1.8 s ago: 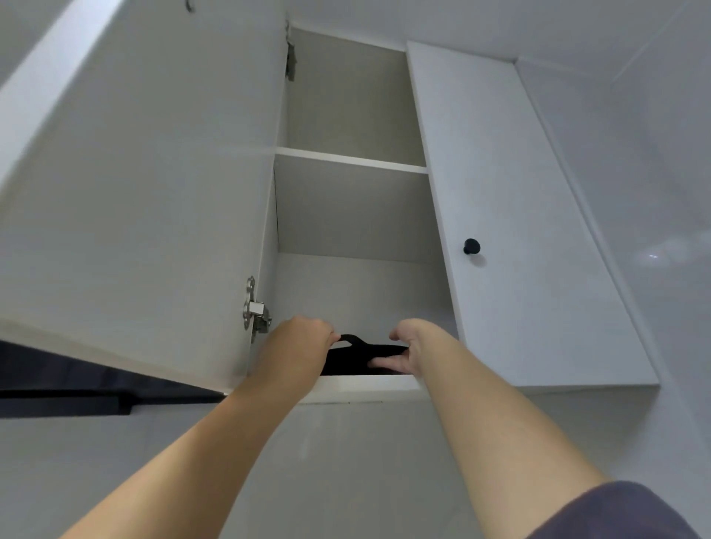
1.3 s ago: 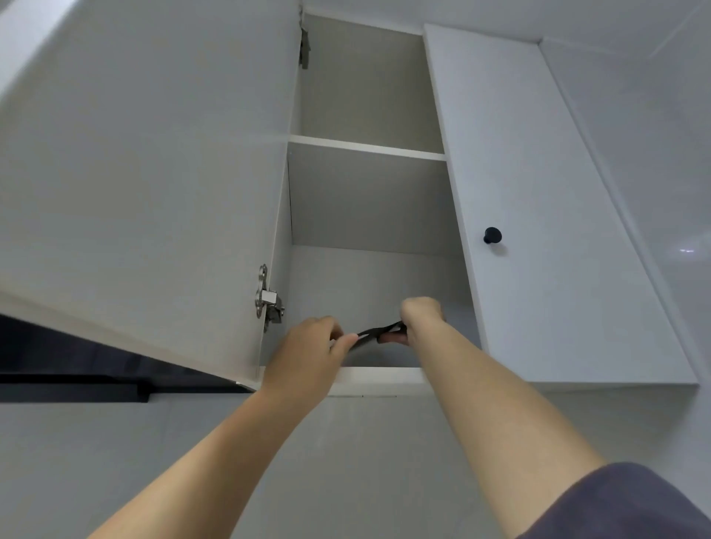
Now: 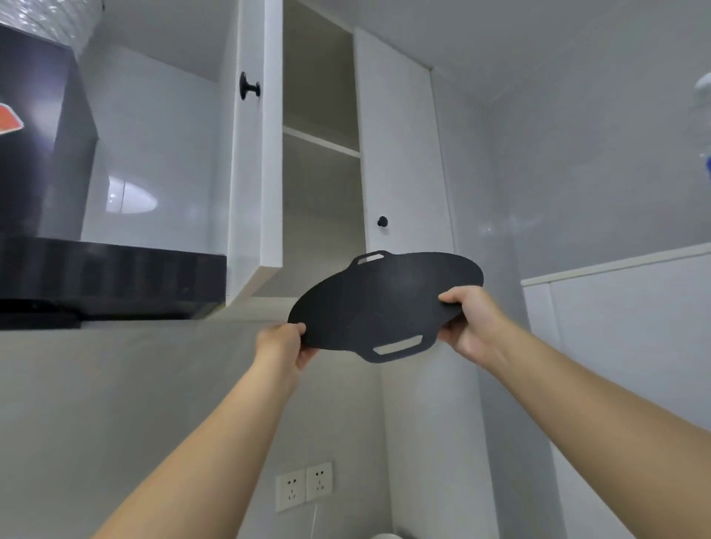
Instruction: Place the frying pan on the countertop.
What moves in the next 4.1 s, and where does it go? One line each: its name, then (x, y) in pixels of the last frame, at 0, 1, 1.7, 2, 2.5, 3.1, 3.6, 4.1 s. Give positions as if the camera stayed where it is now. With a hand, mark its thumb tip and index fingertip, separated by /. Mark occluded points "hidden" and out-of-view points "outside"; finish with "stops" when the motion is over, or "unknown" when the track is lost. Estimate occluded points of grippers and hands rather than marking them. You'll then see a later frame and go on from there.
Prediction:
black flat frying pan: (384, 302) (396, 379) (385, 378) (372, 378) (350, 402) outside hidden hidden
white cabinet door with black knob: (251, 128) (312, 132) (310, 177) (308, 184) (311, 200) (311, 200) hidden hidden
left hand: (305, 331)/(307, 324) (299, 309)/(318, 253) (287, 323)/(301, 307) (288, 320)/(297, 308) (295, 348)/(299, 320) outside unknown
right hand: (441, 302)/(430, 287) (447, 383)/(437, 369) (428, 382)/(420, 369) (414, 382)/(408, 371) (390, 408)/(386, 396) outside unknown

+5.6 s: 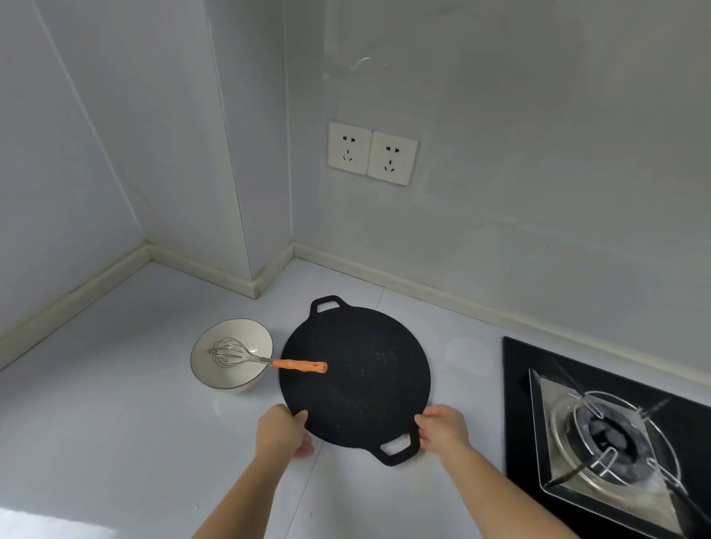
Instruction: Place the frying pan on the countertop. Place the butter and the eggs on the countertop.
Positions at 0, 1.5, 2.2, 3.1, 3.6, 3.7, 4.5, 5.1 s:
left hand: (301, 409)/(299, 422) outside outside unknown
right hand: (417, 421)/(416, 418) outside unknown

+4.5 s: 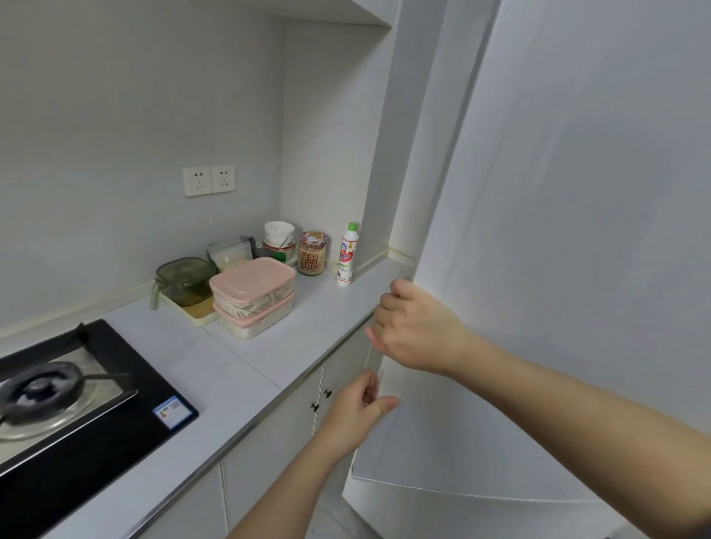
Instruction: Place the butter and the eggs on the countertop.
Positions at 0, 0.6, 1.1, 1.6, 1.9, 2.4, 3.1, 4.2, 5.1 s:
white refrigerator door: (567, 256) (689, 317) outside outside outside outside outside stops
left hand: (397, 401)/(374, 401) outside outside outside outside outside outside (524, 263)/(529, 263) outside
right hand: (378, 318)/(400, 329) (435, 506)/(479, 512) outside unknown

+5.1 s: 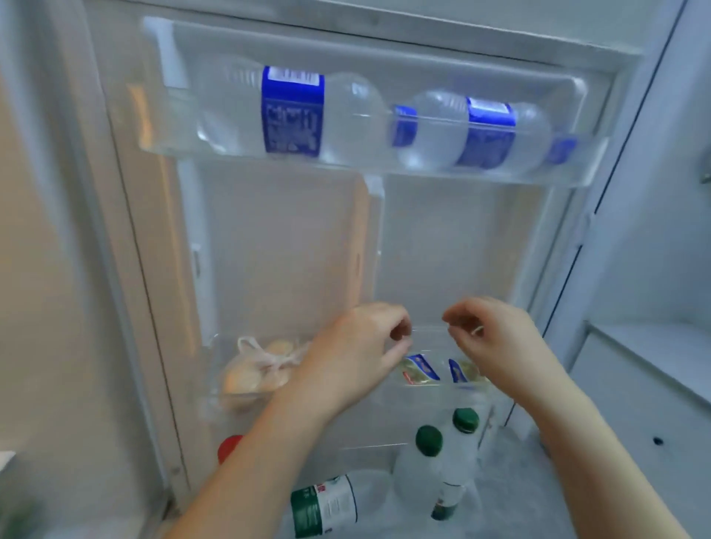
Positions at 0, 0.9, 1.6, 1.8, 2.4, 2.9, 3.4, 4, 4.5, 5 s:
blue and gold butter packet: (419, 369) (421, 369) (319, 318) (191, 318) hidden hidden hidden hidden hidden outside
blue and gold butter packet: (465, 371) (468, 367) (394, 311) (293, 308) outside hidden hidden hidden hidden outside
left hand: (410, 339)/(406, 336) (415, 374)/(411, 362) (327, 313)/(324, 284) (210, 322)/(190, 278) unknown
right hand: (454, 328)/(441, 321) (454, 376)/(460, 365) (399, 311)/(377, 289) (300, 300)/(277, 282) outside unknown

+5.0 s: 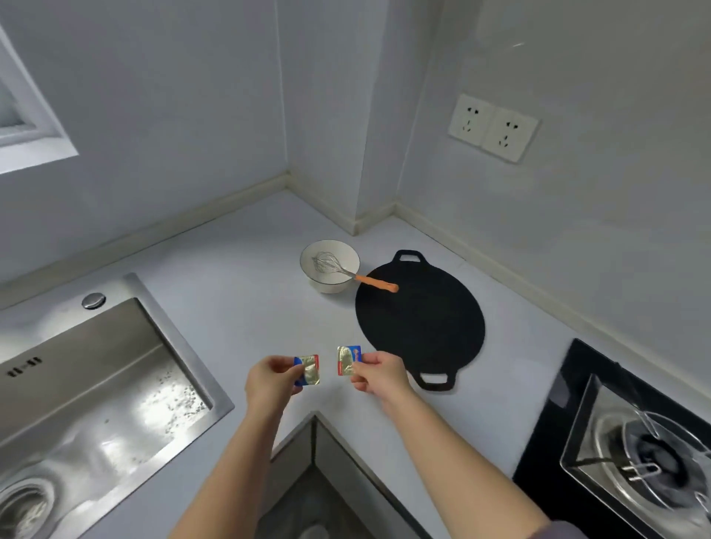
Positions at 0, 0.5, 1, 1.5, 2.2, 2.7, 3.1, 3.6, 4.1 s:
blue and gold butter packet: (307, 370) (292, 333) (290, 328) hidden hidden hidden hidden hidden hidden
blue and gold butter packet: (349, 360) (317, 328) (317, 318) hidden hidden hidden hidden hidden hidden
left hand: (300, 370)/(298, 365) (283, 334)/(282, 339) (340, 332)/(329, 337) outside unknown
right hand: (356, 368)/(357, 363) (329, 333)/(332, 343) (381, 343)/(381, 352) outside unknown

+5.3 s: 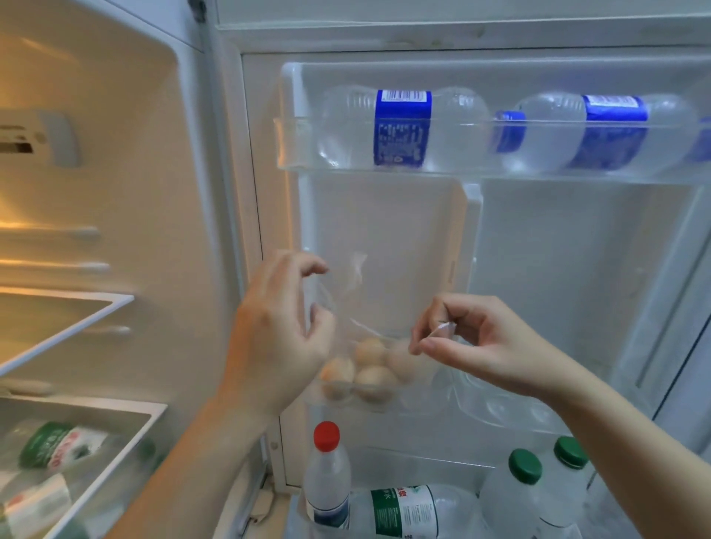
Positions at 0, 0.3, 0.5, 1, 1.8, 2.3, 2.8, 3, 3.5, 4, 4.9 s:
clear plastic egg bag: (375, 361) (378, 364) (376, 371) (381, 377) (361, 384) (361, 384) (361, 384) (361, 384) (361, 384) (361, 384) hidden
pale cream egg: (337, 377) (337, 377) (337, 377) (337, 377) (336, 369) (336, 366) (341, 352) (339, 335) (315, 304) (232, 390) hidden
light brown egg: (375, 383) (375, 383) (375, 383) (375, 383) (376, 375) (377, 374) (382, 363) (388, 348) (404, 313) (349, 352) hidden
left hand: (313, 300)/(325, 274) (352, 352)/(347, 355) (343, 344)/(331, 355) (337, 388)/(317, 387) (355, 370)/(349, 351) (330, 371)/(348, 369) (349, 356)/(344, 354) (353, 347)/(353, 335) (338, 314)/(335, 295) (215, 342)/(237, 362) unknown
right hand: (422, 341)/(445, 346) (423, 344)/(439, 350) (426, 364)/(449, 359) (444, 381)/(474, 391) (376, 369)/(358, 368) (380, 373)/(360, 376) (394, 373)/(357, 355) (394, 367)/(367, 336) (381, 324)/(383, 305) (334, 312)/(331, 324) unknown

